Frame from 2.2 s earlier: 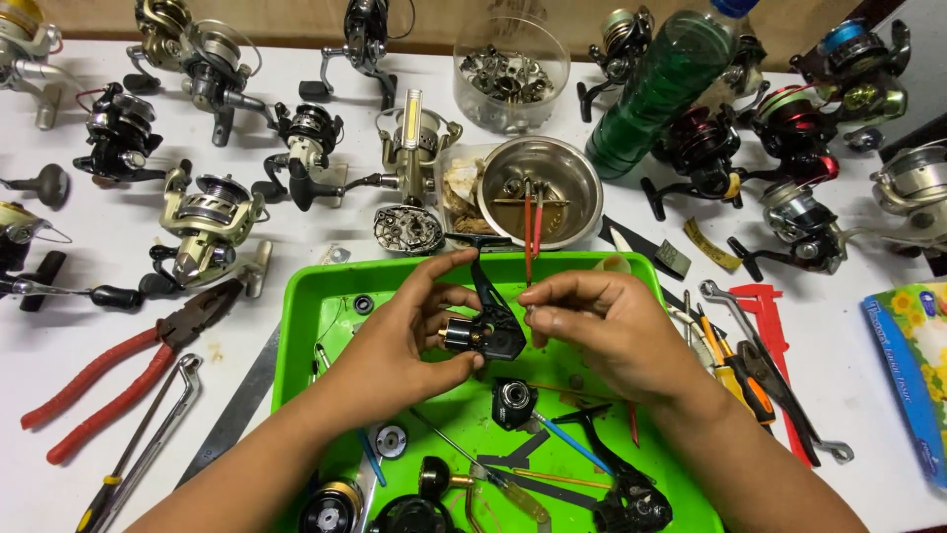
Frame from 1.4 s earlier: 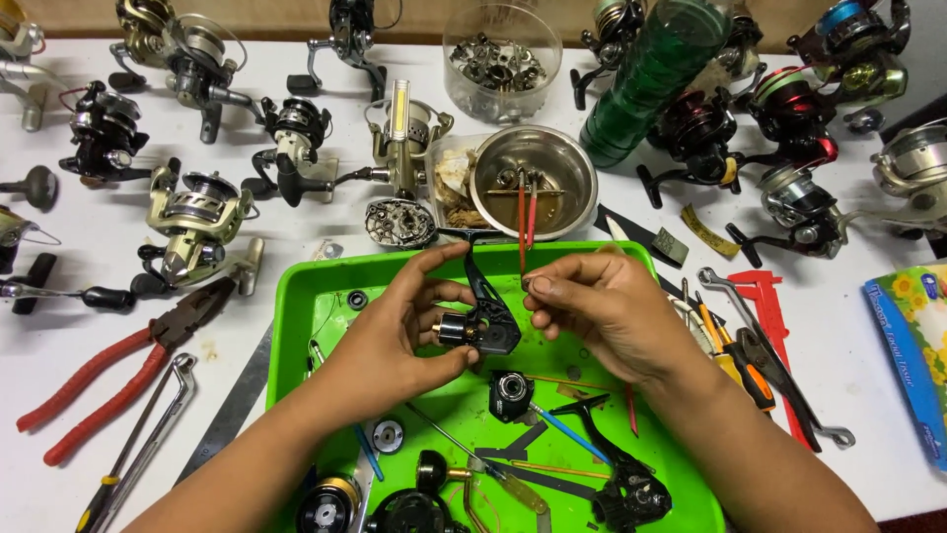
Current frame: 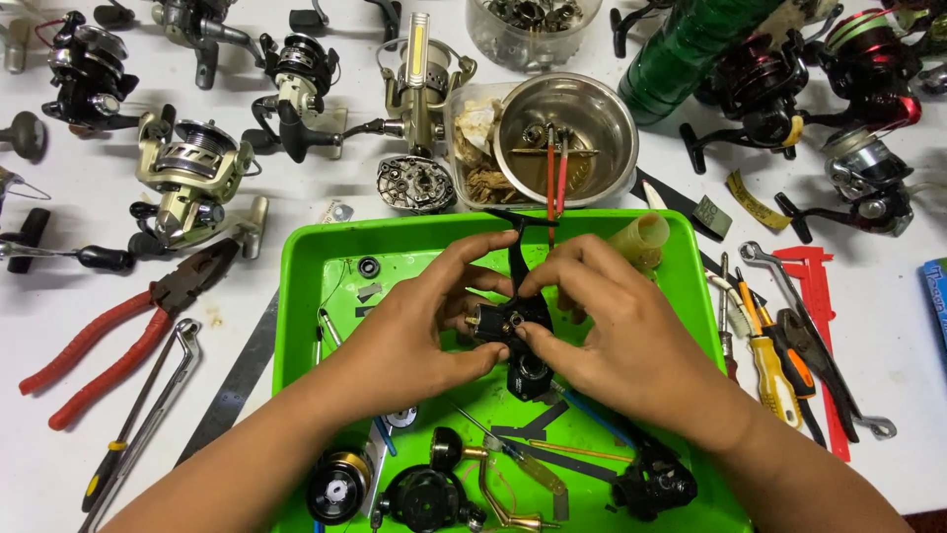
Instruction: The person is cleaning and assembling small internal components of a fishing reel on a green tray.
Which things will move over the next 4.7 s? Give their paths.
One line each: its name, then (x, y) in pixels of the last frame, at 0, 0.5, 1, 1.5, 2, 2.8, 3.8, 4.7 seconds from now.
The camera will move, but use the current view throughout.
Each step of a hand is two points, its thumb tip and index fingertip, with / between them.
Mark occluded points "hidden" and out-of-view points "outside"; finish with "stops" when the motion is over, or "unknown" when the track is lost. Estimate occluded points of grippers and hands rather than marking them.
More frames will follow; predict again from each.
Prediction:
left hand: (503, 355)/(517, 239) (503, 352)/(512, 239) (504, 355)/(512, 240) (503, 347)/(507, 233) (504, 346)/(506, 232) (507, 345)/(499, 224) (504, 348)/(497, 218) (504, 351)/(507, 231)
right hand: (526, 327)/(521, 297) (527, 333)/(520, 322) (520, 329)/(516, 314) (526, 327)/(524, 312) (521, 329)/(518, 311) (529, 321)/(525, 307) (524, 326)/(518, 315) (527, 327)/(540, 298)

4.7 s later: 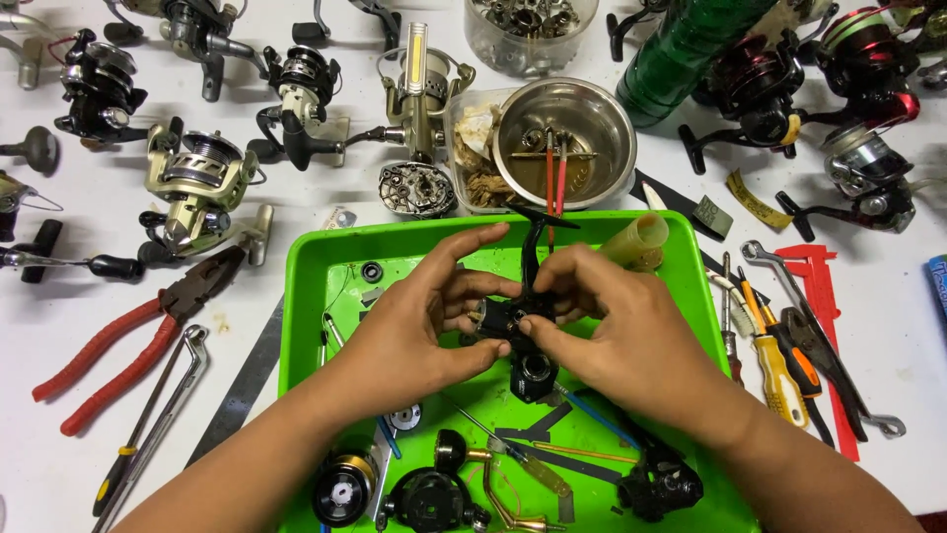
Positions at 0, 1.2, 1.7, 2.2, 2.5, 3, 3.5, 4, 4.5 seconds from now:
black fishing reel body: (525, 308) (534, 308) (532, 307) (501, 278) (499, 278) (491, 271) (503, 296) (505, 301) (500, 290)
small metal bearing: hidden hidden hidden (493, 283) (491, 283) (482, 276) (497, 301) (501, 307) (491, 294)
thin orange-tipped wooden stick: hidden hidden hidden (588, 368) (571, 361) (588, 331) (639, 289) (588, 338) (616, 333)
left hand: (506, 351)/(507, 232) (506, 350)/(523, 253) (508, 351)/(516, 247) (482, 308)/(485, 212) (487, 315)/(486, 213) (479, 307)/(473, 209) (497, 342)/(491, 233) (503, 349)/(495, 238) (496, 331)/(485, 229)
right hand: (528, 327)/(540, 298) (540, 325)/(561, 300) (540, 322)/(568, 311) (582, 307)/(588, 282) (588, 367)/(597, 361) (605, 354)/(613, 347) (622, 302)/(625, 281) (564, 345)/(574, 330) (632, 389)/(614, 299)

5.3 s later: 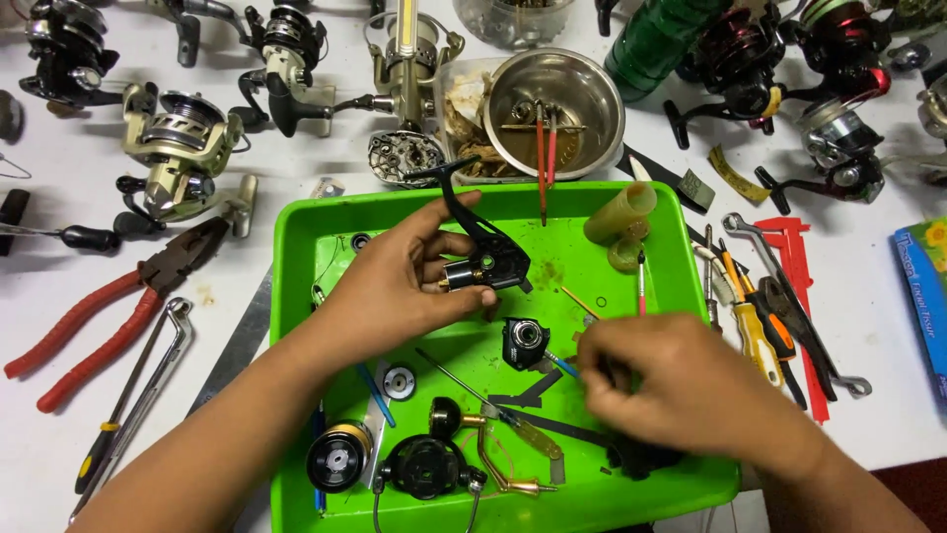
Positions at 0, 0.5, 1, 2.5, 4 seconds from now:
black fishing reel body: (497, 259) (495, 261) (494, 259) (477, 261) (471, 271)
thin yellow stick tool: (559, 415) (600, 311) (558, 285) (533, 298) (537, 305)
left hand: (490, 300)/(481, 198) (493, 306)/(485, 203) (493, 307)/(487, 207) (468, 279)/(479, 229) (462, 278)/(464, 241)
right hand: (596, 378)/(587, 380) (559, 296)/(559, 281) (532, 293)/(515, 280) (505, 301)/(491, 286) (516, 310)/(496, 299)

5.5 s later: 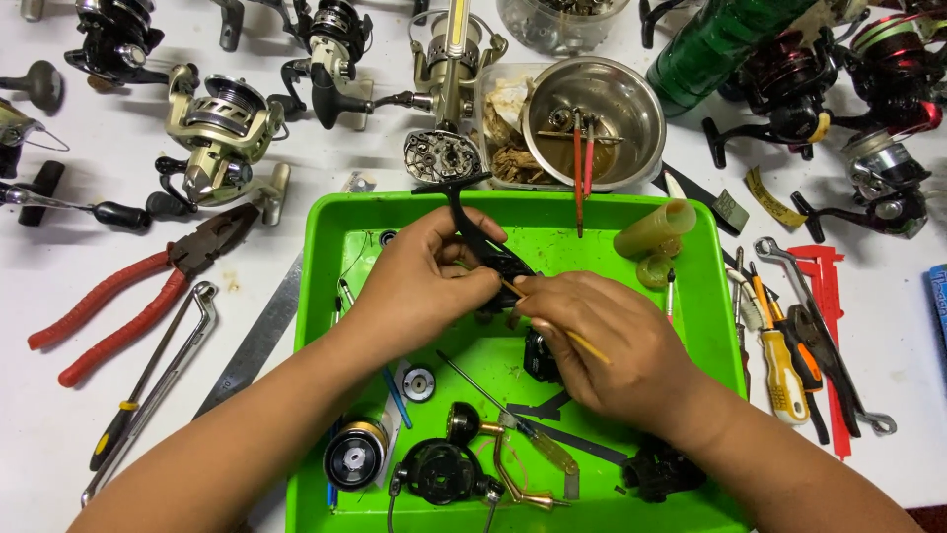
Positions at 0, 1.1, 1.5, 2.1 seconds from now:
thin yellow stick tool: (559, 323) (586, 297) stops
left hand: (489, 277)/(500, 240) (490, 258)/(516, 233) (494, 257)/(520, 232) (501, 257)/(519, 231)
right hand: (538, 324)/(522, 308) (563, 300)/(544, 293) stops

